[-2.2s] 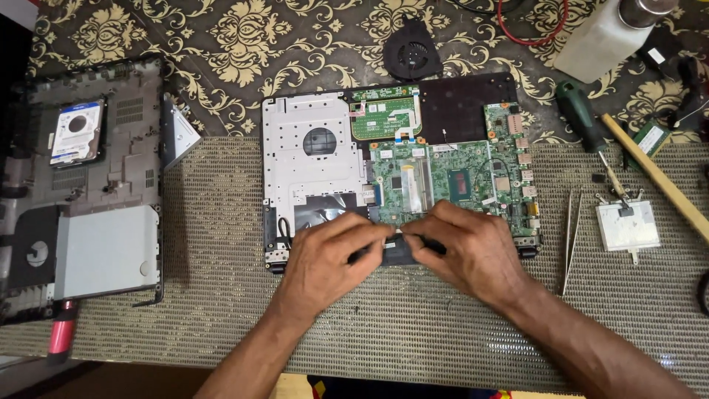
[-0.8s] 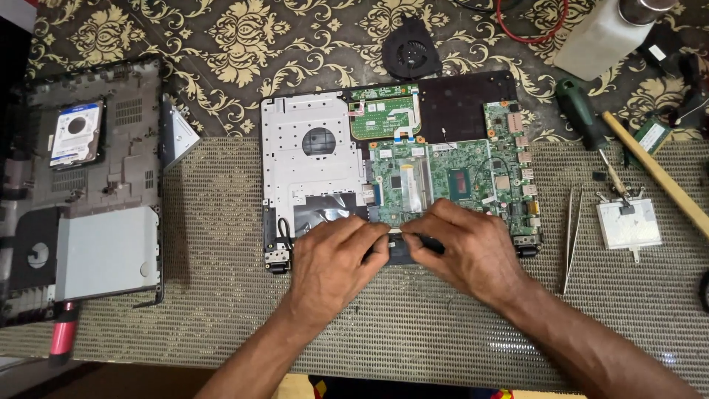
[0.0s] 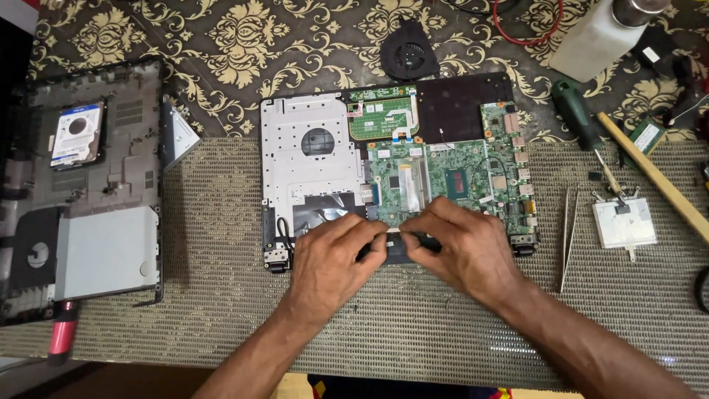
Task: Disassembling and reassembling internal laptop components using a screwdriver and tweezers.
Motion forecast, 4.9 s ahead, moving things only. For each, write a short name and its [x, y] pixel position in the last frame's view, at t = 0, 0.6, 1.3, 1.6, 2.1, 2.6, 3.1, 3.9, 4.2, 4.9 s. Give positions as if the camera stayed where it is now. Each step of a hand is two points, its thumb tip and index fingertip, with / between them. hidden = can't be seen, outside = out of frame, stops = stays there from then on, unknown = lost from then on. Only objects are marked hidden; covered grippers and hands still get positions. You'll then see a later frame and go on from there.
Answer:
black display cable: [290, 241] [291, 241] [291, 240] [290, 240] [325, 245] [323, 245] [324, 244] [321, 243] stops
left hand: [380, 236]/[380, 234] [382, 236]/[384, 229] [383, 247]/[390, 245] [384, 249]/[385, 247] [382, 263]/[388, 245] stops
right hand: [405, 235]/[410, 235] [402, 234]/[404, 231] [412, 239]/[409, 234] [406, 236]/[408, 230] [404, 237]/[407, 227] [419, 229]/[415, 217] [397, 236]/[405, 226] [402, 235]/[404, 224] [563, 227]/[561, 210] [587, 252]/[561, 233]

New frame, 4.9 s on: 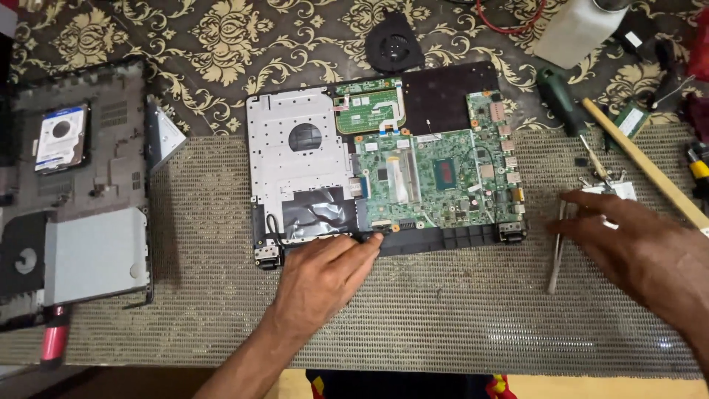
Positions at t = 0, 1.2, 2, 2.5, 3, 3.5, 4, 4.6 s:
metal tweezers: [558, 244] [446, 199] [458, 217] [471, 290] [520, 251] [503, 239] [439, 215] [446, 229]
black display cable: [308, 239] [296, 241] [301, 241] [314, 245] [314, 245] [273, 238] stops
left hand: [372, 257]/[377, 238] [374, 253]/[377, 237] [374, 258]/[378, 243] [397, 297]/[391, 298] [387, 310]/[397, 305] [377, 247]/[376, 223] [373, 249]/[377, 235] [368, 244]/[375, 239]
right hand: [575, 241]/[549, 223] [418, 226]/[418, 225] [427, 232]/[432, 225] [435, 306]/[422, 296] [508, 263]/[502, 242] [475, 250]/[469, 241] [420, 230]/[413, 217] [417, 233]/[408, 237]

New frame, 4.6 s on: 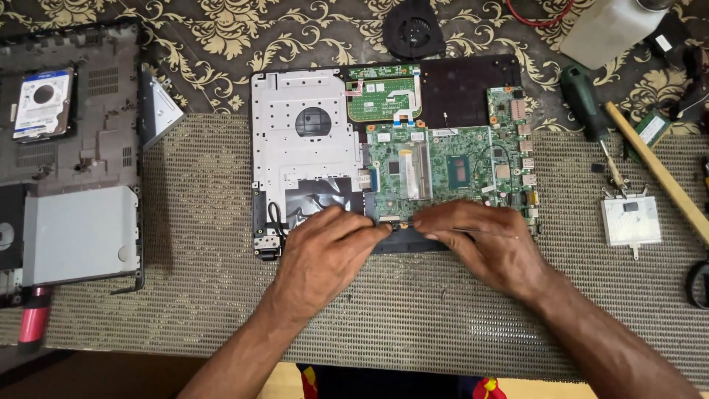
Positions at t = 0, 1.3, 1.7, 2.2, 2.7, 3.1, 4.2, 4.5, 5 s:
metal tweezers: [465, 229] [440, 252] [437, 256] [444, 240] [462, 227] [465, 235] [520, 213] [517, 212] [527, 208]
black display cable: [279, 226] [292, 234] [292, 235] [292, 235] [292, 234] [292, 234] [278, 230] stops
left hand: [374, 238]/[382, 233] [369, 250]/[380, 243] [368, 249]/[378, 244] [369, 252]/[380, 243] [373, 247]/[385, 241] [374, 246]/[383, 241] [375, 249]/[384, 227] [376, 245]/[387, 219] [382, 252]/[395, 219]
right hand: [429, 230]/[419, 234] [410, 244]/[401, 246] [415, 247]/[398, 247] [410, 235]/[402, 238] [429, 227]/[428, 228] [430, 230]/[429, 241] [477, 216]/[471, 208] [479, 218]/[472, 208] [492, 213]/[480, 201]

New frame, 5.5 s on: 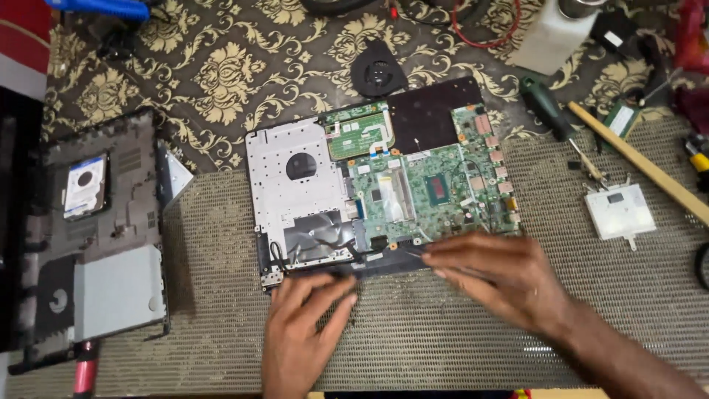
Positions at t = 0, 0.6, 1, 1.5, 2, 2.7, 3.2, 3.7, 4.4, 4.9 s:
metal tweezers: [468, 272] [395, 294] [400, 291] [435, 277] [495, 260] [592, 232] [585, 220] [594, 216] [365, 142] [349, 154]
left hand: [357, 304]/[350, 277] [355, 319]/[355, 307] [355, 320]/[356, 307] [355, 321]/[357, 308] [345, 328]/[346, 309] [278, 302]/[270, 285] [328, 223]/[341, 200] [346, 220]/[359, 203] [339, 218]/[345, 211] [337, 217]/[343, 210]
right hand: [437, 282]/[429, 265] [391, 284]/[387, 288] [395, 286]/[386, 288] [414, 270]/[405, 271] [458, 231]/[450, 205] [563, 214]/[557, 173] [560, 218]/[564, 175] [567, 208]/[555, 182] [361, 164]/[347, 121] [347, 167]/[330, 119]

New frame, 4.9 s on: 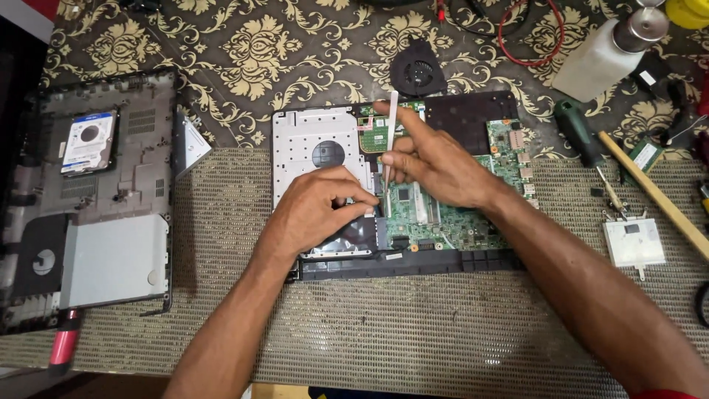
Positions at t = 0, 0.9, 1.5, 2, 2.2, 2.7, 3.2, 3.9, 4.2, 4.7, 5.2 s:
metal tweezers: [390, 146] [406, 143] [401, 144] [401, 141] [410, 134] [537, 177] [552, 172] [552, 173] stops
left hand: [365, 209]/[374, 202] [366, 209]/[372, 203] [368, 207]/[374, 201] [369, 208]/[375, 201] [367, 209]/[371, 195] [375, 220]/[383, 207] [374, 218]/[383, 194] [375, 215]/[384, 200] [377, 217]/[383, 205] [358, 214]/[384, 204] [359, 212]/[385, 208]
right hand: [387, 159]/[376, 108] [398, 157]/[391, 151] [392, 156]/[385, 150] [395, 152]/[388, 149] [402, 147]/[397, 141] [524, 186]/[518, 192] [542, 183]/[536, 185] stops

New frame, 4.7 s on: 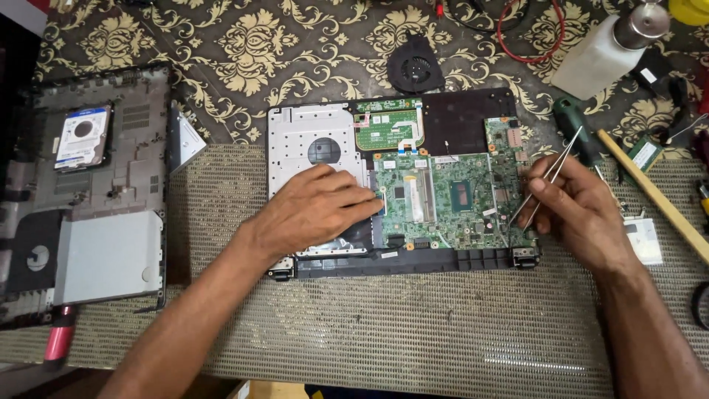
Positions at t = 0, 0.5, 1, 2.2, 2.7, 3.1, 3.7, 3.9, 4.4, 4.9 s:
metal tweezers: [547, 175] [545, 178] [545, 176] [546, 175] [545, 177] [546, 177] [545, 178] [544, 177] [547, 175] [427, 212]
left hand: [354, 215]/[380, 204] [355, 213]/[381, 208] [371, 220]/[380, 206] [372, 221]/[373, 204] [369, 240]/[372, 207] [370, 244]/[364, 208] [371, 244]/[371, 210] [370, 243]/[371, 212] [370, 240]/[375, 210] [368, 239]/[372, 216]
right hand: [534, 184]/[527, 183] [533, 184]/[529, 183] [536, 185]/[529, 183] [535, 183]/[529, 185] [534, 183]/[530, 183] [535, 183]/[531, 184] [534, 184]/[530, 183] [534, 184]/[531, 184] [536, 182]/[530, 183] [425, 221]/[412, 218]

